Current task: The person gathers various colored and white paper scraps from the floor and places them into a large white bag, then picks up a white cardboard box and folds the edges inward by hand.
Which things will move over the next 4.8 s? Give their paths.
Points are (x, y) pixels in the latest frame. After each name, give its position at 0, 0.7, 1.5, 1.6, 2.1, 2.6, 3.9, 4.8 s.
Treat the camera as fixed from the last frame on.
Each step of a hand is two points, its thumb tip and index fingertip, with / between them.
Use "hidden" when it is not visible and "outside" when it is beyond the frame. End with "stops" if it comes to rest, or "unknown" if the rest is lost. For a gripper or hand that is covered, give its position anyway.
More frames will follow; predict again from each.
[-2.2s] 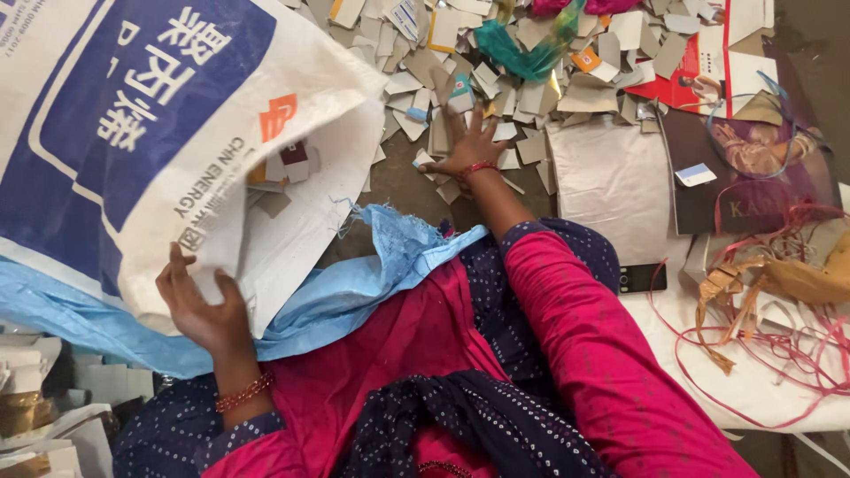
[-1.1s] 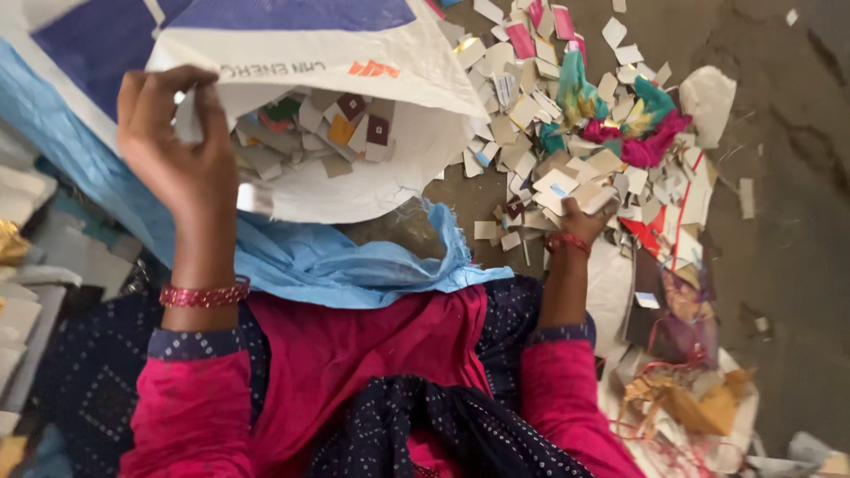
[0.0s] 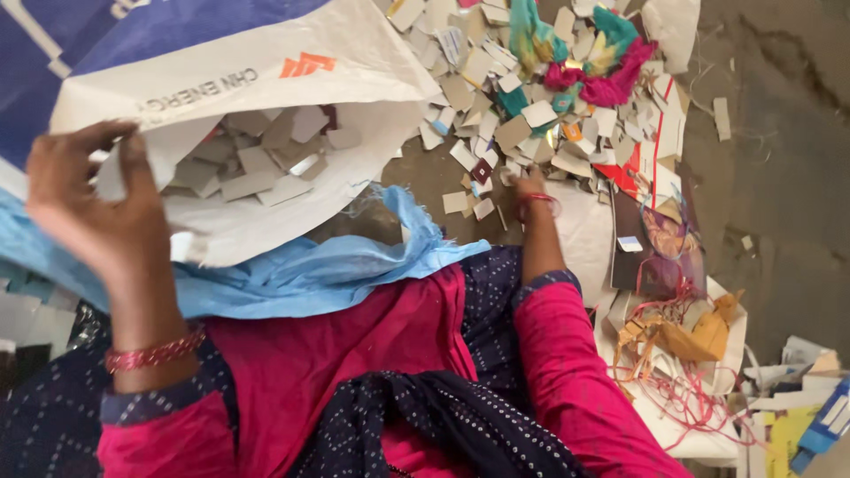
large white and blue printed sack: (199, 73) (258, 56) (258, 56) (258, 56) (258, 56) (258, 56) (258, 56) (183, 8)
handful of paper scraps: hidden (450, 115) (448, 179) (452, 181) (445, 172) (464, 173) (477, 173) (437, 191)
left hand: (132, 168)/(136, 151) (477, 211)/(472, 173) (434, 165)/(404, 139) (436, 178)/(413, 143) (435, 208)/(437, 160) (441, 201)/(434, 171) (446, 157)/(448, 158) (287, 144)/(291, 111)
right hand: (499, 162)/(517, 151) (421, 57)/(448, 7) (467, 157)/(469, 136) (483, 161)/(497, 142) (438, 184)/(479, 146) (469, 179)/(489, 131) (495, 164)/(515, 130) (455, 185)/(459, 148)

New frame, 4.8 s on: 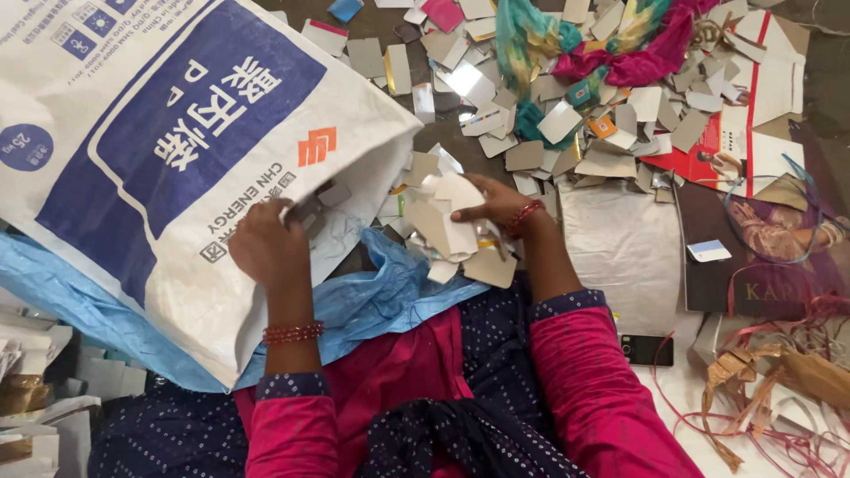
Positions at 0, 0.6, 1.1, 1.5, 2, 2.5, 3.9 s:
large white and blue printed sack: (193, 153) (170, 125) (239, 292) stops
handful of paper scraps: (449, 226) (261, 215) hidden hidden hidden hidden hidden
shallow white cardboard box: (784, 378) (784, 378) (784, 378) (784, 378) (784, 378) (784, 378) (807, 142)
tangle of brown strips and red ribbon: (781, 385) (781, 385) (781, 385) (781, 385) (781, 385) (840, 338) (796, 318)
left hand: (286, 227)/(284, 200) (183, 182)/(182, 166) (361, 256)/(355, 224) (420, 299)/(402, 281) (407, 300)/(384, 306) (313, 274)/(318, 272) (242, 331)/(257, 323)
right hand: (455, 218)/(459, 179) (292, 191)/(303, 175) (492, 218)/(494, 196) (597, 265)/(596, 265) (791, 303)/(808, 294) (694, 296)/(716, 289) outside

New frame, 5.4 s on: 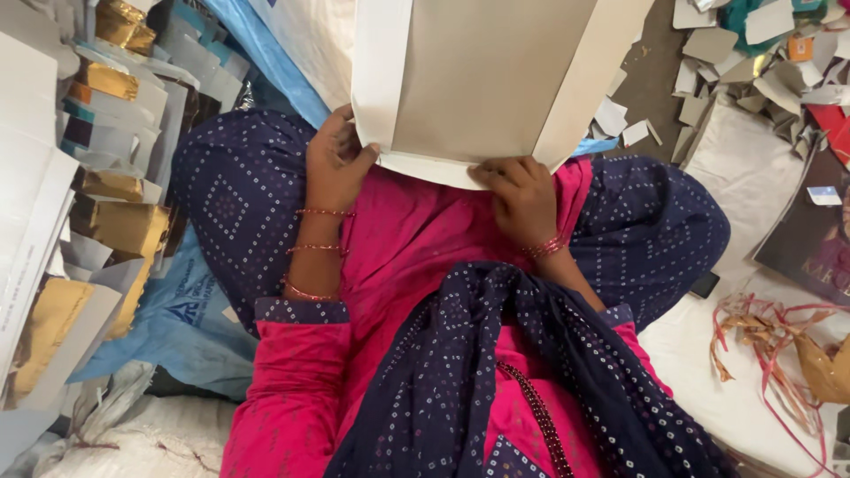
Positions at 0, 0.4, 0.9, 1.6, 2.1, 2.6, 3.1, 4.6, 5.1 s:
shallow white cardboard box: (491, 66) (494, 72) (461, 86) (466, 84) (485, 75) (467, 76) (473, 78) (452, 91) (451, 84)
left hand: (376, 145)/(361, 103) (387, 149)/(377, 110) (399, 144)/(386, 117) (395, 130)/(377, 102) (455, 166)/(451, 134) (370, 72)/(321, 35) (324, 49)/(312, 35) (353, 46)/(338, 39) (359, 44)/(338, 23)
right hand: (496, 190)/(470, 173) (509, 185)/(488, 169) (489, 188)/(464, 172) (455, 166)/(455, 158) (450, 150)/(466, 118) (489, 181)/(481, 161) (519, 149)/(517, 146) (462, 170)/(456, 163) (554, 153)/(553, 142)

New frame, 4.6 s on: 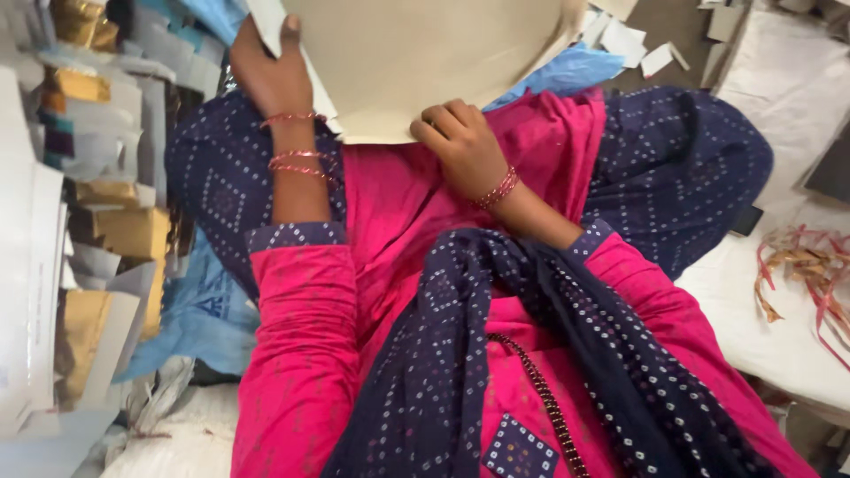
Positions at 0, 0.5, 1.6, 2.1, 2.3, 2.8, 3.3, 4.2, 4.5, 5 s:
shallow white cardboard box: (418, 46) (424, 37) (415, 11) (417, 1) (411, 7) (383, 36) (381, 43) (383, 58) (383, 65) (381, 78)
left hand: (292, 18)/(275, 13) (296, 15)/outside (511, 141)/(518, 134) (444, 147)/(455, 143) (401, 139)/(410, 135) (435, 190)/(439, 181) (435, 207)/(434, 189) (355, 199)/(362, 195) (346, 202)/(351, 191) (362, 207)/(352, 204)
right hand: (432, 139)/(424, 132) (539, 99)/(535, 87) (551, 46)/(547, 26) (552, 59)/(566, 17) (529, 94)/(565, 40) (513, 101)/(541, 45) (511, 109)/(544, 42) (506, 127)/(533, 63) (449, 167)/(431, 155) (448, 167)/(439, 159)

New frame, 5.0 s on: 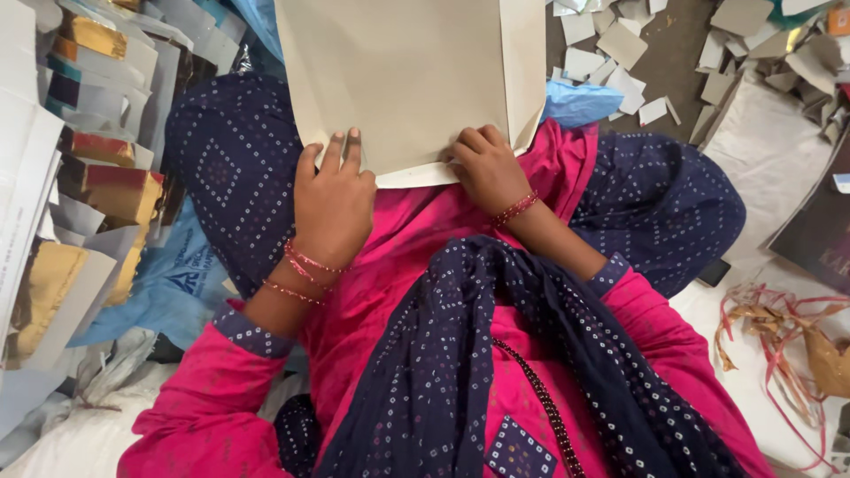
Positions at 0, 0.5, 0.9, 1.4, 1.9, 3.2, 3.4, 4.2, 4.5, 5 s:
shallow white cardboard box: (409, 69) (404, 72) (410, 72) (415, 72) (416, 69) (423, 76) (425, 76) (422, 78) (418, 80) (400, 85)
left hand: (370, 188)/(359, 184) (365, 181)/(358, 185) (365, 181)/(361, 184) (371, 182)/(394, 139) (396, 125)/(428, 89) (407, 147)/(386, 17) (408, 145)/(386, 16) (406, 92)/(397, 22) (404, 110)/(398, 40) (400, 217)/(399, 122)
right hand: (455, 167)/(448, 158) (457, 166)/(450, 156) (453, 161)/(450, 155) (451, 172)/(452, 162) (444, 168)/(439, 160) (463, 165)/(459, 167) (470, 191)/(463, 185) (395, 187)/(400, 146) (410, 193)/(397, 141) (527, 164)/(512, 128)

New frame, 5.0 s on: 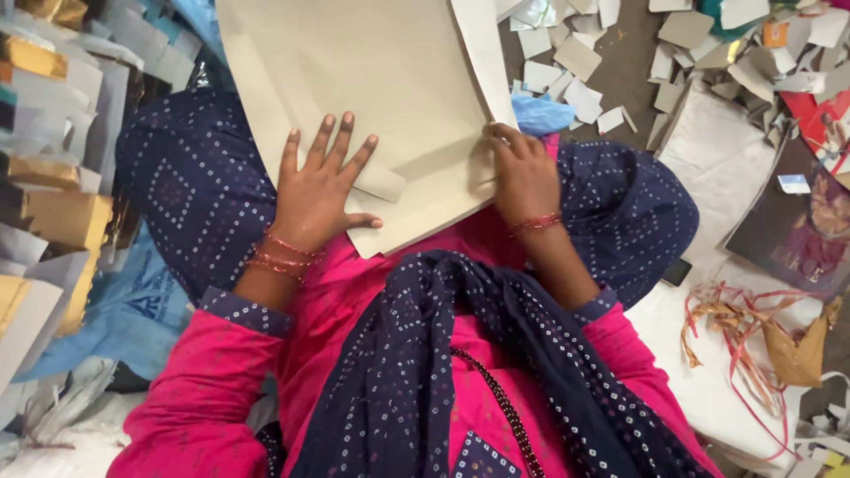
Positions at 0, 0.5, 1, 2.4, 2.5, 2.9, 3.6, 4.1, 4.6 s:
shallow white cardboard box: (375, 100) (384, 90) (397, 79) (415, 73) (415, 74) (417, 78) (416, 72) (410, 55) (403, 61)
small torn cardboard flap: (381, 183) (384, 182) (380, 182) (378, 165) (378, 166) (394, 176) (495, 142) (706, 51) hidden
left hand: (379, 230)/(375, 136) (374, 188)/(373, 138) (366, 216)/(374, 170) (373, 161)/(377, 158) (376, 160)/(377, 159) (388, 181)/(384, 171) (383, 186)/(381, 186) (386, 178)/(382, 144) (456, 197)/(468, 186)
right hand: (504, 173)/(488, 139) (423, 190)/(430, 153) (411, 187)/(398, 169) (396, 168)/(399, 159) (400, 167)/(399, 157) (400, 183)/(405, 174) (496, 139)/(482, 127) (695, 64)/(762, 33) (519, 104)/(530, 61)

